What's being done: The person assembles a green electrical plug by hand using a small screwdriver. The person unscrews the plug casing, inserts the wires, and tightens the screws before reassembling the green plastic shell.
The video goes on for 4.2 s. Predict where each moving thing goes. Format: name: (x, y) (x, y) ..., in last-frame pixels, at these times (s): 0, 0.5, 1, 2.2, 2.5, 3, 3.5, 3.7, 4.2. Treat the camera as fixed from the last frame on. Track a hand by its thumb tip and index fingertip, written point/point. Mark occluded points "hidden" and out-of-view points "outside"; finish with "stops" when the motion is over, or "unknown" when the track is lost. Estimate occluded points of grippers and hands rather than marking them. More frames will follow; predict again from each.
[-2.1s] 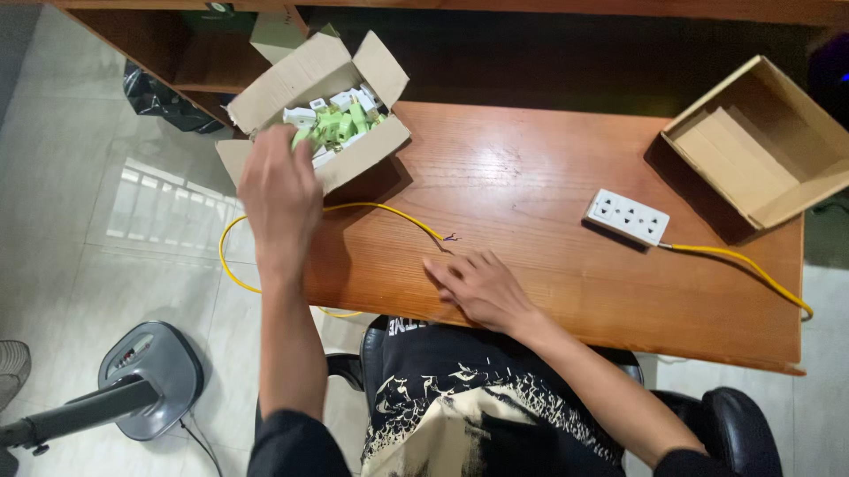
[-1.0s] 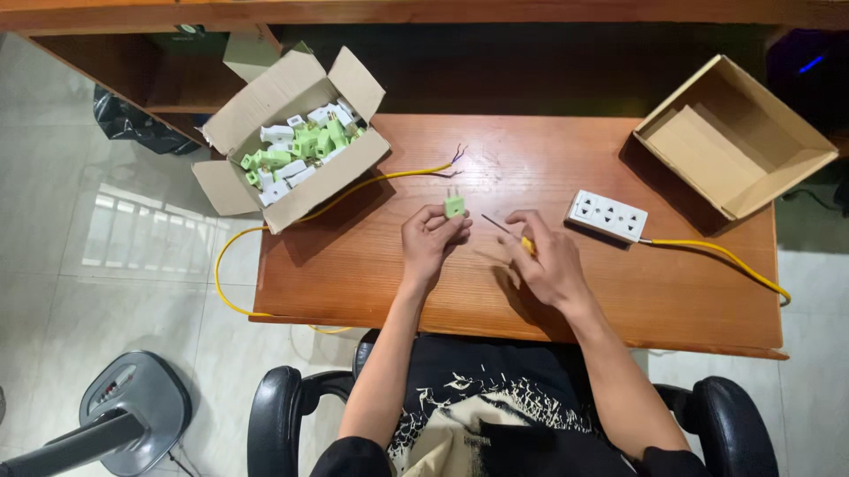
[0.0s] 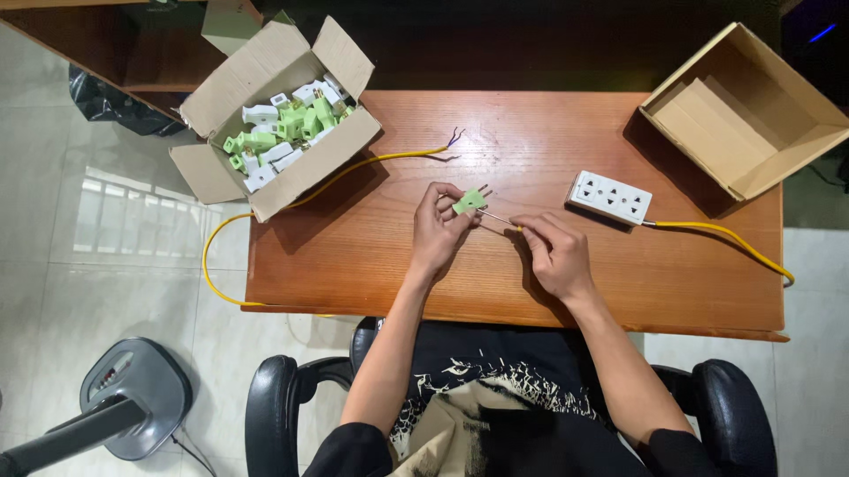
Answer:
green plug body: (468, 203) (471, 200) (479, 190) (484, 188) (485, 191) (483, 189) (478, 188) stops
yellow and red screwdriver: (517, 227) (524, 222) (537, 215) (531, 202) (531, 202) (528, 200) (525, 197) (520, 195) (517, 194)
left hand: (473, 213)/(462, 193) (473, 210)/(468, 191) (480, 197)/(478, 182) (485, 201)/(482, 192) (487, 203)/(484, 195) (484, 202)/(480, 195) (482, 202)/(477, 192) stops
right hand: (523, 226)/(509, 223) (519, 225)/(516, 220) (536, 220)/(542, 217) (535, 198)/(537, 205) (529, 210)/(534, 211) (532, 197)/(535, 199) (530, 201)/(523, 174) (516, 210)/(514, 167) (523, 220)/(515, 170)

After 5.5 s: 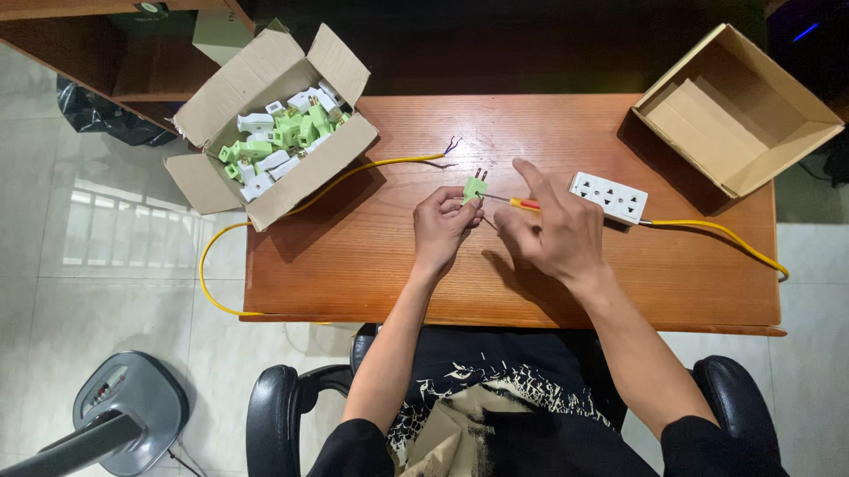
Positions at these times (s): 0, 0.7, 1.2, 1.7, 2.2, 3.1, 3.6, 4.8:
green plug body: (475, 188) (471, 182) (474, 187) (473, 191) (476, 198) (467, 190) (454, 189) (453, 192)
yellow and red screwdriver: (515, 201) (525, 194) (522, 191) (514, 173) stops
left hand: (478, 201)/(472, 192) (472, 193)/(468, 188) (476, 199)/(473, 193) (465, 192)/(475, 193) (469, 190)/(479, 185) (464, 187)/(462, 168) (451, 186)/(453, 168) (446, 187)/(453, 172)
right hand: (500, 211)/(515, 159) (528, 207)/(523, 197) (510, 206)/(508, 189) (486, 204)/(480, 189) (471, 215)/(478, 180) (483, 210)/(494, 177) (492, 203)/(497, 175) (502, 188)/(501, 170)

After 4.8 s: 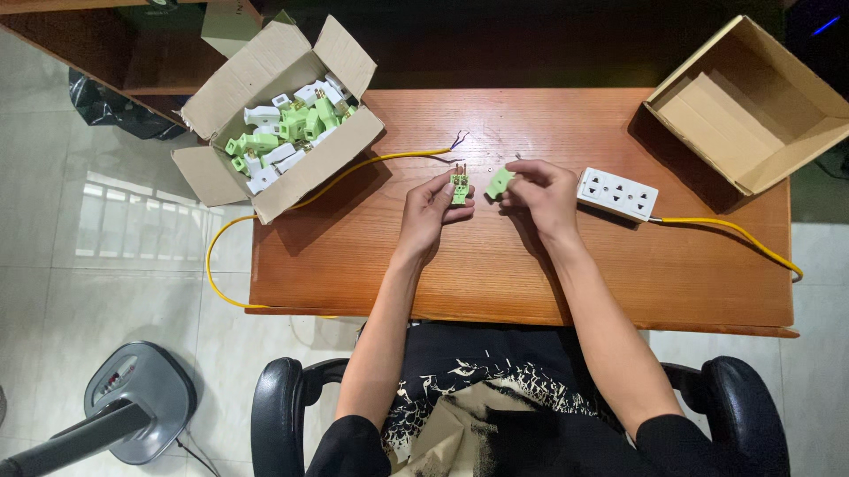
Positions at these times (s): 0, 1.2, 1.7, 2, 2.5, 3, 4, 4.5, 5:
green plug body: (459, 188) (473, 207) hidden hidden hidden hidden hidden hidden hidden
yellow and red screwdriver: (521, 169) (521, 169) (521, 169) (521, 169) (548, 183) (549, 186) (537, 209) (543, 208) (548, 206)
left hand: (452, 183)/(460, 168) (465, 201)/(469, 191) (489, 208)/(494, 197) (490, 207)/(493, 199) (484, 209)/(493, 201) (472, 198)/(473, 183) (481, 200)/(481, 186) (483, 206)/(482, 193) (482, 206)/(482, 195)
right hand: (509, 185)/(508, 166) (484, 203)/(482, 202) (503, 199)/(502, 196) (498, 202)/(500, 186) (522, 201)/(528, 188) (545, 209)/(542, 195) (543, 211)/(530, 206) (552, 202)/(542, 196) (544, 206)/(538, 197)

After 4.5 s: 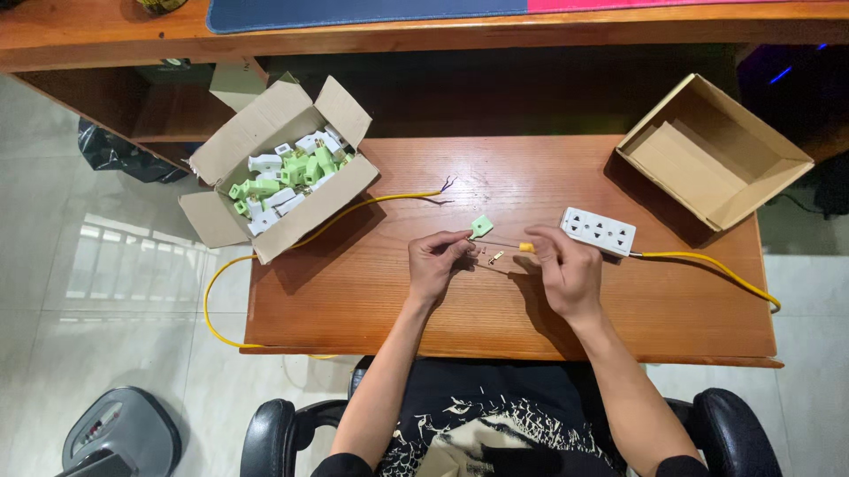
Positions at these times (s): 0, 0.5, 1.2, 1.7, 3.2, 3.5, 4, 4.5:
yellow and red screwdriver: (524, 246) (527, 244) (527, 241) (529, 244) (530, 244) (529, 243) (527, 246) (543, 248)
brass plug pin: (470, 240) (472, 241) (473, 240) (475, 240) (475, 243) (473, 243) (473, 240) (460, 216)
left hand: (473, 244)/(472, 232) (472, 244)/(472, 233) (473, 244)/(472, 232) (480, 247)/(476, 232) (487, 252)/(481, 236) (484, 251)/(479, 237) (481, 247)/(477, 236) (468, 221)/(464, 212)
right hand: (535, 239)/(527, 234) (529, 244)/(523, 235) (534, 254)/(538, 203) (542, 235)/(533, 215) (539, 243)/(537, 219) (539, 244)/(534, 220) (532, 243)/(527, 228) (551, 246)/(546, 233)

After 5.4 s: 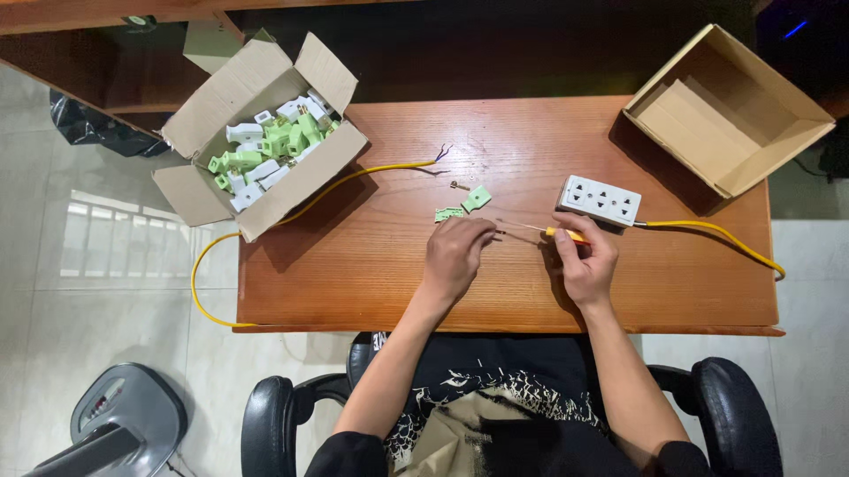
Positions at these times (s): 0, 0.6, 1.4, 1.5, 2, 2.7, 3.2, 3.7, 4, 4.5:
yellow and red screwdriver: (549, 232) (542, 239) (537, 240) (538, 238) (548, 242) (548, 240) (547, 240) (544, 211) (544, 206) (548, 212)
brass plug pin: (494, 232) (487, 226) (483, 225) (481, 225) (492, 233) (487, 226) (485, 225) (482, 208) (481, 200) (489, 204)
left hand: (494, 234)/(497, 233) (486, 230)/(475, 214) (486, 228)/(481, 216) (485, 229)/(480, 214) (493, 232)/(475, 213) (497, 233)/(485, 211) (495, 232)/(483, 211) (491, 213)/(478, 193) (490, 205)/(477, 188) (491, 216)/(489, 200)
right hand: (556, 229)/(553, 215) (551, 236)/(545, 224) (543, 238)/(538, 226) (550, 236)/(543, 220) (563, 235)/(561, 212) (563, 236)/(561, 215) (561, 236)/(560, 215) (555, 200)/(551, 180) (562, 195)/(551, 181) (565, 201)/(556, 184)

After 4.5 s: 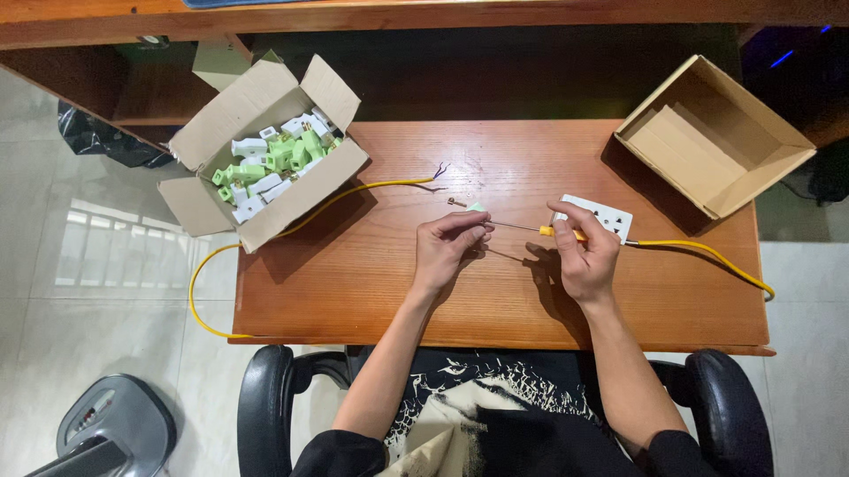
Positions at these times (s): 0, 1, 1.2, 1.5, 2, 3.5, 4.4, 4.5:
yellow and red screwdriver: (544, 231) (539, 267) (541, 266) (535, 257) stops
brass plug pin: (487, 223) (480, 244) stops
left hand: (489, 234)/(487, 219) (483, 249)/(480, 236) (485, 254)/(480, 239) (482, 251)/(475, 236) (489, 258)/(482, 241) stops
right hand: (560, 220)/(551, 203) (549, 260)/(554, 228) (555, 247)/(541, 236) (549, 249)/(536, 238) (552, 251)/(544, 223) stops

